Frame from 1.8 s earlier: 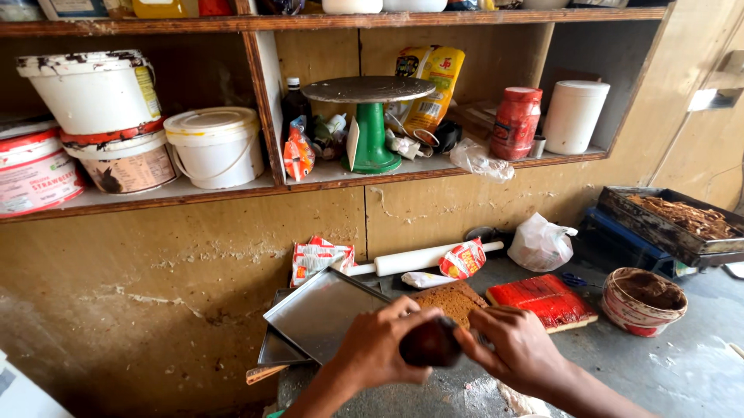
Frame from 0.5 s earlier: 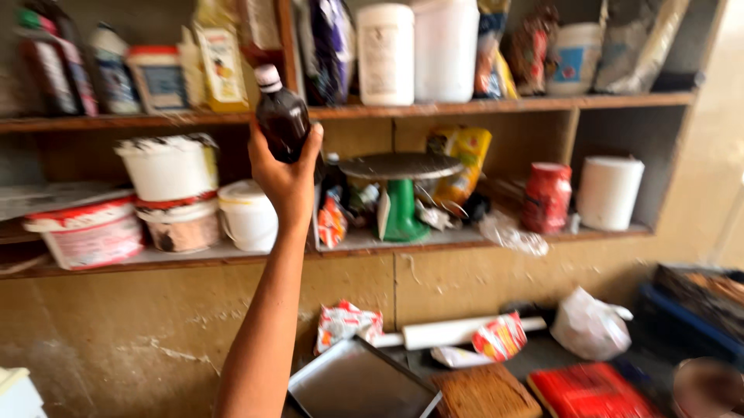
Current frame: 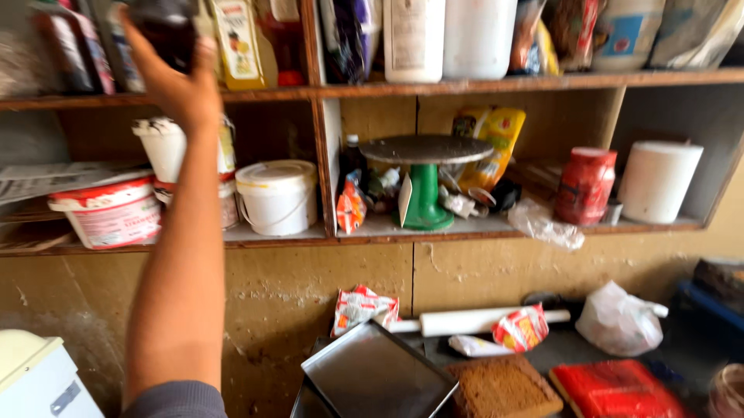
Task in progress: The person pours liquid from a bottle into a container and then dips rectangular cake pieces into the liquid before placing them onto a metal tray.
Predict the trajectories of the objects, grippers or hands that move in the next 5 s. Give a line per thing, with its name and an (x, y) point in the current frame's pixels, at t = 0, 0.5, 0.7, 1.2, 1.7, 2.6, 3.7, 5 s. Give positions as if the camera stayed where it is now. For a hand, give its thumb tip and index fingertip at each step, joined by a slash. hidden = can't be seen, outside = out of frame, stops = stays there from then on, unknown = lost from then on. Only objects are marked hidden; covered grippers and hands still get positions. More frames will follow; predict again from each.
rectangular metal tray: (378, 377) (378, 377) (378, 377) (378, 377) outside outside outside outside
left hand: (209, 46)/(122, 12) (251, 148)/(194, 127) (259, 217)/(208, 200) outside outside outside outside outside

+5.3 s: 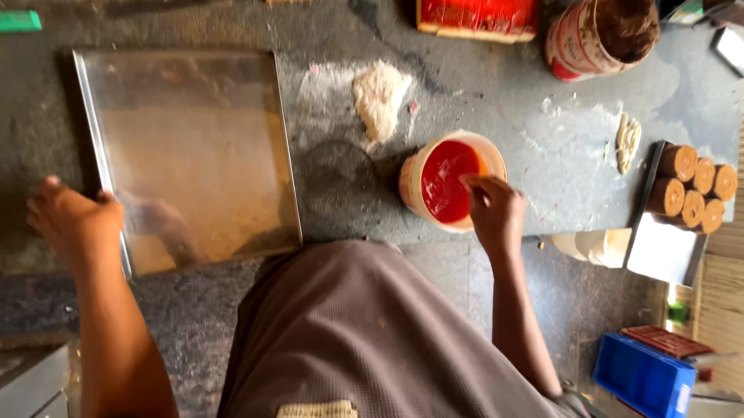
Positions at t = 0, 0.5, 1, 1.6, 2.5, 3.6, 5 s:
rectangular metal tray: (192, 157) (216, 158) (226, 149) (243, 150) stops
left hand: (100, 198)/(51, 181) (141, 191)/(124, 176) (143, 187)/(134, 167) (229, 158)/(213, 136) (430, 106)/(426, 111) (63, 135)/(8, 118) outside
right hand: (474, 189)/(466, 181) (429, 201)/(433, 171) (431, 188)/(426, 177) (436, 187)/(430, 173) (486, 193)/(482, 182) (470, 188)/(478, 175) outside

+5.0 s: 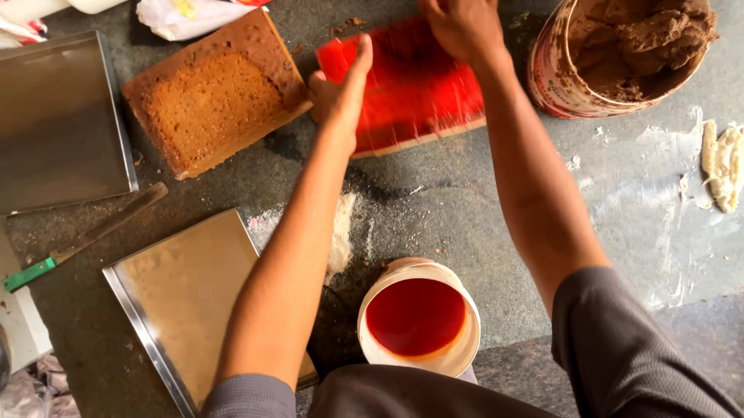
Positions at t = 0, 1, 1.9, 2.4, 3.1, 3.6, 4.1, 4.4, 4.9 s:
rectangular metal tray: (203, 319) (189, 331) (148, 347) (147, 360) stops
red-topped sliced cake slab: (407, 87) (395, 215) stops
rectangular red cake piece: hidden (350, 152) hidden hidden hidden (373, 343) (374, 384) (374, 366) (382, 374)
left hand: (370, 46)/(317, 71) (250, 321)/(217, 301) (252, 325)/(209, 296) stops
right hand: (431, 4)/(443, 16) (347, 184)/(343, 139) (366, 340)/(359, 309) (371, 342)/(367, 313) (373, 337)/(370, 299) (361, 370)/(355, 331) (366, 411)/(375, 369) (361, 391)/(381, 345) (362, 389)/(370, 366)

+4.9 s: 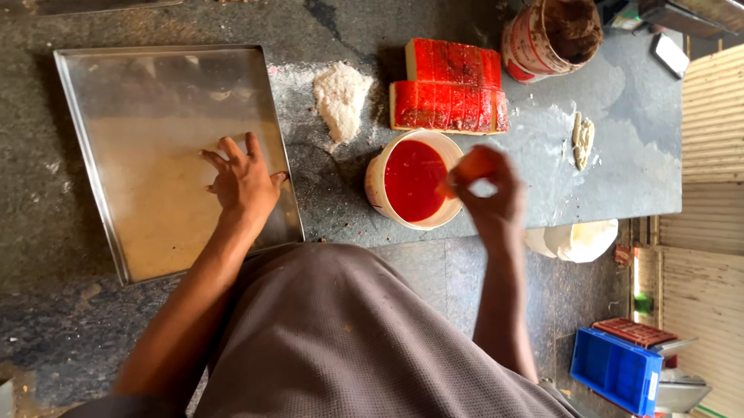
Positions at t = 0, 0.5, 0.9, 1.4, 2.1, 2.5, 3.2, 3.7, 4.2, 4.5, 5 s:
rectangular red cake piece: (467, 172) (444, 181) (432, 122) (353, 70) (352, 91) (251, 93) (64, 70) stops
rectangular red cake piece: hidden hidden hidden hidden hidden hidden hidden (421, 59) (432, 22) (424, 174) hidden
left hand: (285, 177)/(248, 136) (273, 179)/(234, 141) (257, 174)/(217, 142) (258, 175)/(214, 144) (256, 174)/(214, 145) (255, 191)/(217, 164) (248, 195)/(219, 164) (194, 122)/(136, 95) (226, 160)/(175, 115) (240, 175)/(180, 122) (240, 176)/(185, 127)
right hand: (450, 182)/(474, 150) (447, 182)/(458, 157) (435, 133)/(455, 86) (366, 97)/(358, 32) (386, 79)/(339, 44) (280, 109)/(273, 30) (275, 56)/(278, 33) (403, 66)/(424, 39) (445, 46)/(455, 7) (419, 184)/(426, 156) (392, 202)/(402, 188)

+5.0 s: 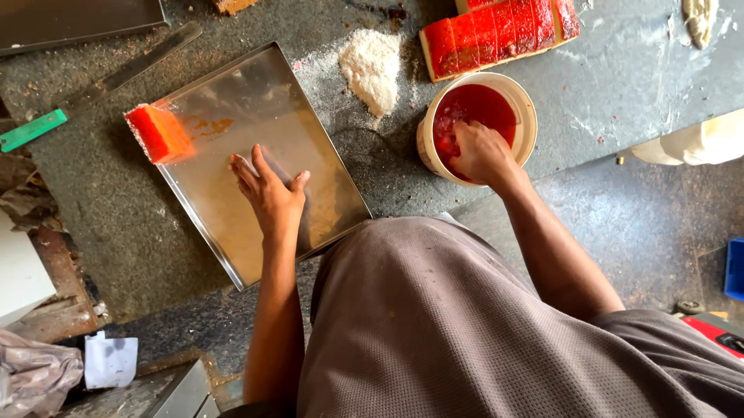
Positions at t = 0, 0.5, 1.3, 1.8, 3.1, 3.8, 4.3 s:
rectangular red cake piece: hidden hidden (474, 141) (492, 131) (494, 132) (484, 132) (367, 29)
left hand: (307, 174)/(252, 147) (305, 175)/(252, 148) (306, 176)/(253, 149) (305, 176)/(255, 149) (301, 175)/(253, 151) (305, 181)/(255, 157) (309, 183)/(262, 162)
right hand: (454, 157)/(461, 140) (455, 159)/(459, 142) (471, 161)/(474, 124) (506, 138)/(502, 105) (508, 120)/(507, 94) (482, 149)/(484, 97) (379, 48)/outside

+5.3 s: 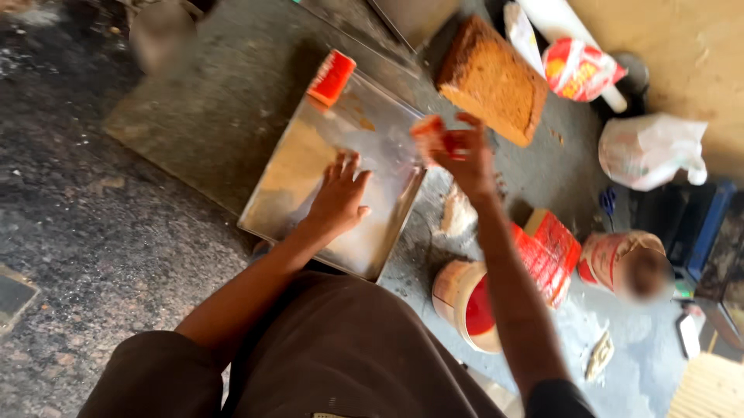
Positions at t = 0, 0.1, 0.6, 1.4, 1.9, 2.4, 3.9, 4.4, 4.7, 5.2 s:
rectangular red cake piece: (431, 139) (405, 132) (391, 103) stops
left hand: (369, 210)/(369, 170) (367, 217)/(366, 177) (266, 224)/(256, 192) outside outside outside outside outside outside outside
right hand: (434, 155)/(456, 119) (409, 143)/(434, 114) (374, 121)/(413, 101) outside outside outside outside outside outside outside

